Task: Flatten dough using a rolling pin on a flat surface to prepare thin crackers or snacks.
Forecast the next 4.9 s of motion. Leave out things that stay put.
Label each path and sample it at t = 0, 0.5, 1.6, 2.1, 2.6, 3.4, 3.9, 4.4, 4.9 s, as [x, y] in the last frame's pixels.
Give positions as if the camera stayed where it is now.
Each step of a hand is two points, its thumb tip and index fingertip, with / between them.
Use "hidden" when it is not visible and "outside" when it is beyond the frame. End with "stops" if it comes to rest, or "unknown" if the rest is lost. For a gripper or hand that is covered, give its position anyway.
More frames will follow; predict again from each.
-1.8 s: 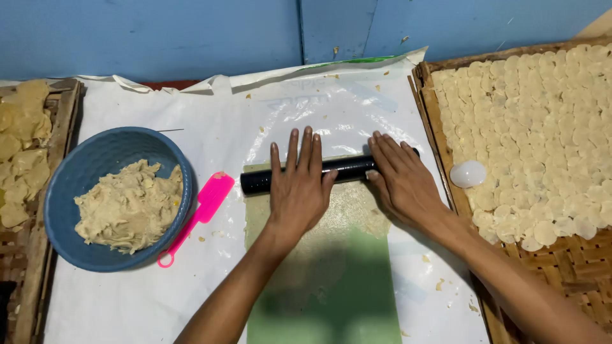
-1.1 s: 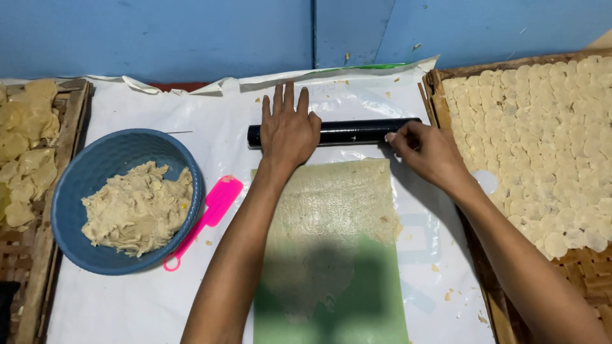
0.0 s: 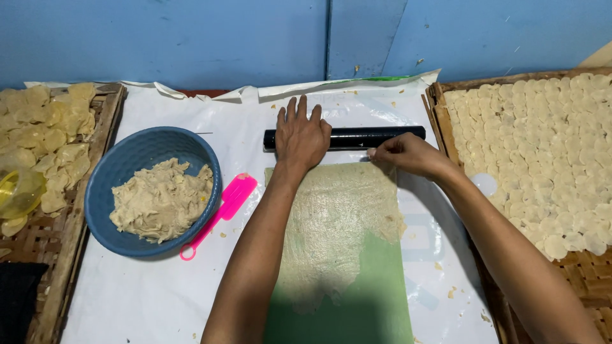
small dough scrap: hidden hidden hidden [410, 219] [413, 229] [390, 235] [373, 232] stops
right hand: [378, 157]/[375, 164] [406, 161]/[407, 158] [424, 219]/[412, 207] [432, 236]/[416, 222] [430, 246]/[420, 231] [399, 241]/[394, 232] [383, 238]/[384, 231] [380, 238]/[378, 231] [385, 240]/[375, 227]

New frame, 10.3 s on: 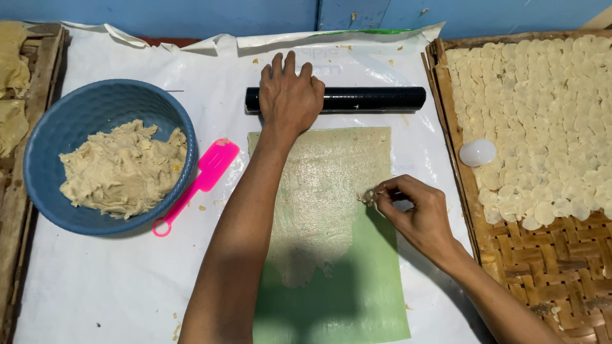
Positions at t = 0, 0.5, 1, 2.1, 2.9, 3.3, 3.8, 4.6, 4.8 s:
black rolling pin: [336, 99] [337, 99] [336, 100] [350, 155] [331, 164] [330, 166] [331, 167] [334, 197] [334, 197]
left hand: [314, 81]/[305, 72] [314, 80]/[304, 73] [318, 78]/[305, 60] [329, 175]/[318, 147] [311, 188]/[298, 160] [312, 188]/[298, 161] [312, 189]/[299, 162] [321, 210]/[319, 183] [320, 207]/[325, 175]
right hand: [378, 200]/[377, 192] [374, 203]/[372, 198] [375, 207]/[367, 198] [372, 201]/[367, 189] [382, 201]/[372, 194] [373, 198]/[370, 191] [366, 197]/[371, 192] [386, 182]/[384, 168] [374, 176]/[371, 150]

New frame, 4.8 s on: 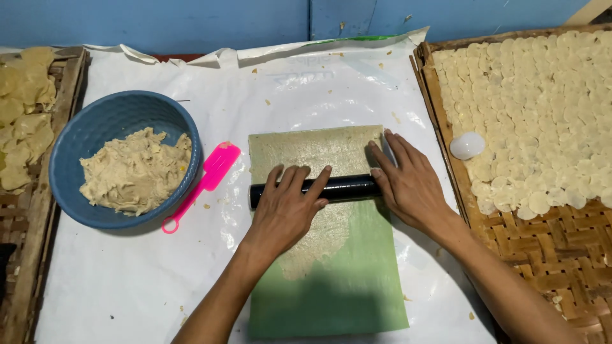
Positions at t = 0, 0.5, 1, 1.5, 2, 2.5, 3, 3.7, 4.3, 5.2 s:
black rolling pin: [337, 189] [336, 183] [343, 235] [337, 195] [346, 208] [379, 235] [346, 193] [405, 224] [225, 197] [211, 201]
left hand: [324, 199]/[328, 168] [327, 185]/[310, 150] [329, 270]/[321, 240] [333, 209]/[326, 180] [347, 242]/[327, 212] [361, 278]/[351, 239] [353, 249]/[326, 212] [383, 270]/[346, 231] [258, 274]/[221, 253] [252, 274]/[222, 256]
right hand: [374, 168]/[371, 144] [370, 163]/[374, 129] [396, 281]/[394, 241] [369, 161]/[370, 141] [344, 203]/[339, 163] [380, 246]/[379, 210] [305, 183]/[300, 143] [425, 223]/[417, 191] [411, 194]/[392, 166] [413, 207]/[390, 179]

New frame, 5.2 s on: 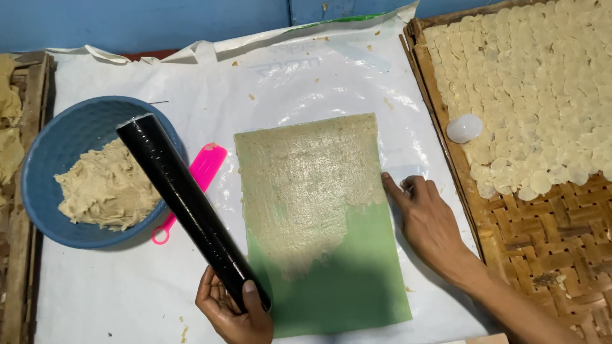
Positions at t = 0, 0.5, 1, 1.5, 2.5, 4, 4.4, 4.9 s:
right hand: [410, 199]/[384, 172] [415, 216]/[394, 182] [418, 218]/[400, 189] [387, 201]/[386, 199] [359, 216]/[363, 216] [361, 215]/[357, 208] [366, 213]/[359, 197] [357, 212]/[362, 194]

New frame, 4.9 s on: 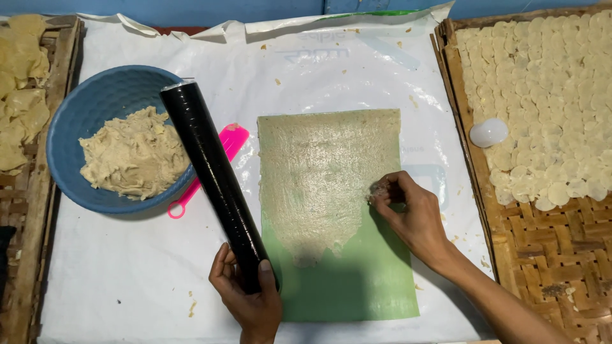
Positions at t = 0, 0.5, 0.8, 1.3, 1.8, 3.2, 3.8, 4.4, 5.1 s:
black rolling pin: [220, 187] [220, 188] [220, 187] [328, 172] [349, 197] [357, 216] [299, 164] [277, 148] [274, 160]
pink plastic spatula: [229, 144] [229, 144] [229, 144] [229, 144] [229, 144] [229, 144] [229, 144] [119, 161] [74, 180]
left hand: [263, 266]/[226, 248] [263, 265]/[226, 247] [264, 267]/[227, 248] [288, 240]/[279, 199] [303, 224]/[315, 186] [348, 255]/[343, 226] [281, 180]/[271, 163] [261, 177]/[255, 146] [267, 173]/[264, 167]
right hand: [373, 203]/[380, 185] [383, 203]/[383, 177] [377, 199]/[385, 172] [428, 178]/[443, 157] [388, 170]/[394, 133] [379, 221]/[386, 176] [363, 284]/[350, 242] [163, 212]/[138, 198] [175, 158]/[138, 130]

